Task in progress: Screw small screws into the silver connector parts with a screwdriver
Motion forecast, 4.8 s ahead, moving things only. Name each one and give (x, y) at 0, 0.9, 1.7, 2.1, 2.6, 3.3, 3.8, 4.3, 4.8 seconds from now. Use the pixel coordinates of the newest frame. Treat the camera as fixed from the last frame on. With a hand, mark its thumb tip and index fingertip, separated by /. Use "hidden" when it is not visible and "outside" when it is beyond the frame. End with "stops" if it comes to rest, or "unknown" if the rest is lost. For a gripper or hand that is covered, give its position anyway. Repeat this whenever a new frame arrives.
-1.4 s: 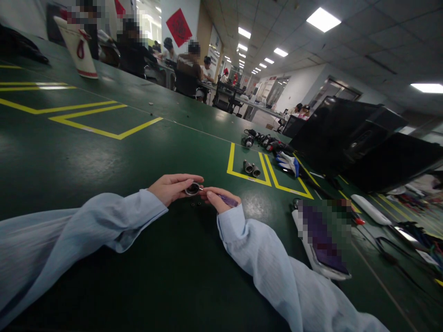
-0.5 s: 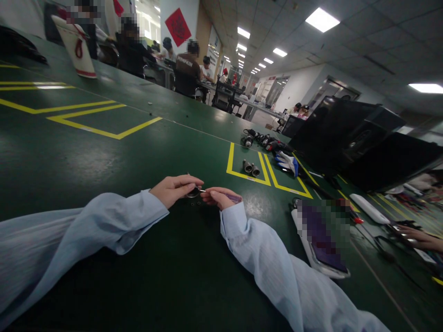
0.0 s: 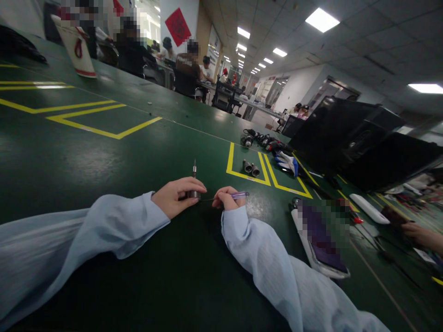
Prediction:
purple-handled screwdriver: (228, 196) (222, 203) (219, 196) (222, 190) (214, 204) (213, 203) (213, 203) (212, 206) (228, 197)
silver connector part: (194, 192) (190, 172) (192, 189) (192, 205) (188, 194) (190, 197) stops
left hand: (196, 199)/(206, 194) (194, 165)/(193, 164) (196, 182)/(197, 180) (198, 201)/(201, 198) (189, 183)/(195, 185) (191, 188)/(197, 187) (194, 189)/(199, 189) stops
right hand: (220, 193)/(217, 198) (214, 191)/(219, 202) (199, 192)/(207, 200) (214, 179)/(215, 192) (199, 200)/(200, 214) (199, 200)/(203, 212) (196, 206)/(201, 217) (187, 224)/(194, 227) (202, 201)/(207, 207)

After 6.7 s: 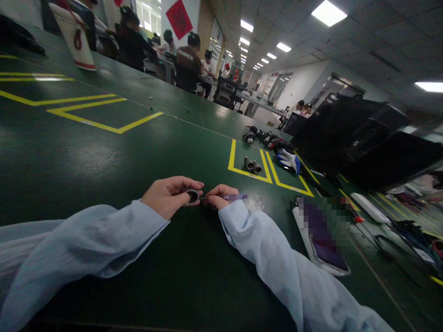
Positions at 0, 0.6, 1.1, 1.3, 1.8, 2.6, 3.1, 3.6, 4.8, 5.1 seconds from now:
purple-handled screwdriver: (226, 197) (229, 197) (236, 200) (239, 202) (232, 214) (215, 232) (211, 240) (236, 208) (231, 202) (230, 219)
left hand: (198, 196)/(202, 189) (196, 195)/(201, 187) (197, 196)/(202, 187) (196, 196)/(201, 187) (196, 197)/(202, 187) (202, 196)/(203, 187) (204, 193)/(204, 186) (198, 188)/(200, 180) (198, 191)/(199, 180) (201, 193)/(200, 182)
right hand: (207, 197)/(207, 198) (212, 201)/(210, 201) (216, 196)/(215, 196) (218, 197)/(217, 197) (208, 204)/(206, 205) (202, 207)/(194, 208) (200, 207)/(192, 209) (214, 196)/(211, 198) (211, 201)/(210, 200) (212, 202)/(207, 203)

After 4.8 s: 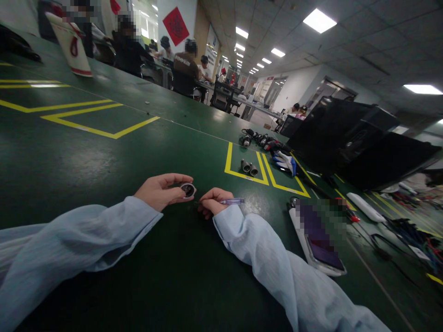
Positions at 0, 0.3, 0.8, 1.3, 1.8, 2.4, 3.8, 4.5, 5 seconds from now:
purple-handled screwdriver: (223, 202) (220, 218) (213, 221) (211, 226) (210, 225) (212, 226) (220, 198) (219, 206) (216, 211)
left hand: (190, 192)/(191, 182) (192, 194)/(192, 184) (193, 194)/(196, 185) (194, 193)/(197, 186) (193, 195)/(197, 188) (192, 196)/(198, 185) (199, 198)/(198, 181) (195, 191)/(195, 181) (195, 191)/(195, 183)
right hand: (203, 202)/(202, 201) (202, 203)/(198, 203) (196, 202)/(189, 202) (196, 204)/(190, 202) (194, 206)/(186, 204) (198, 210)/(188, 208) (201, 194)/(204, 195) (201, 195)/(201, 196) (198, 199)/(195, 199)

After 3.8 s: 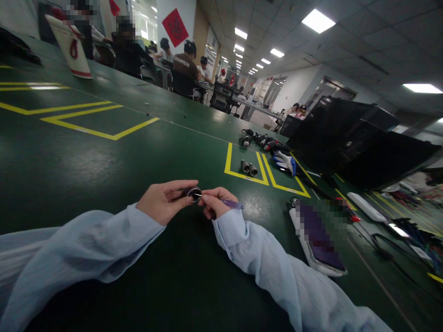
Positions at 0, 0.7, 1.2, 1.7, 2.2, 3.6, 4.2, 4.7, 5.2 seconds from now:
purple-handled screwdriver: (221, 201) (220, 209) (217, 214) (217, 218) (215, 220) (221, 189) (228, 181) (223, 186) (224, 185)
silver connector part: (195, 195) (192, 193) (192, 194) (191, 195) (191, 196) (160, 137) (191, 159) (197, 170) (199, 175)
left hand: (200, 201)/(199, 184) (196, 194)/(196, 184) (197, 194)/(196, 186) (194, 197)/(196, 187) (195, 196)/(198, 188) (165, 138)/(161, 132) (194, 165)/(195, 155) (204, 178)/(202, 171) (208, 180)/(203, 178)
right hand: (202, 197)/(205, 197) (202, 197)/(202, 199) (200, 202)/(196, 202) (199, 204)/(196, 205) (199, 205)/(194, 206) (208, 185)/(212, 183) (225, 173)/(218, 175) (213, 178)/(211, 181) (213, 179)/(213, 182)

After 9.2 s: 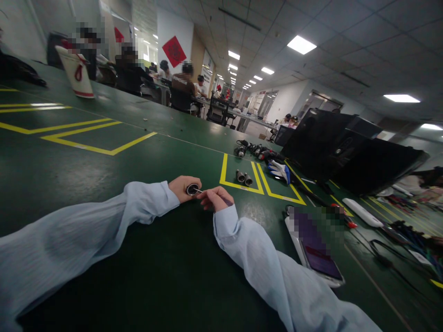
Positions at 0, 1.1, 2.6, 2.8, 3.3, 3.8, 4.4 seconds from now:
silver connector part: (192, 190) (192, 190) (191, 190) (192, 189) (192, 185) (191, 182) (190, 181)
left hand: (200, 196)/(197, 194) (200, 197)/(197, 194) (200, 197)/(197, 195) (201, 197)/(198, 193) (203, 192)/(198, 189) (204, 188)/(197, 185) (204, 187)/(196, 184)
right hand: (207, 190)/(205, 197) (208, 189)/(208, 194) (208, 190)/(208, 194) (209, 190)/(208, 193) (209, 190)/(207, 195) (211, 192)/(206, 197) (203, 196)/(199, 203)

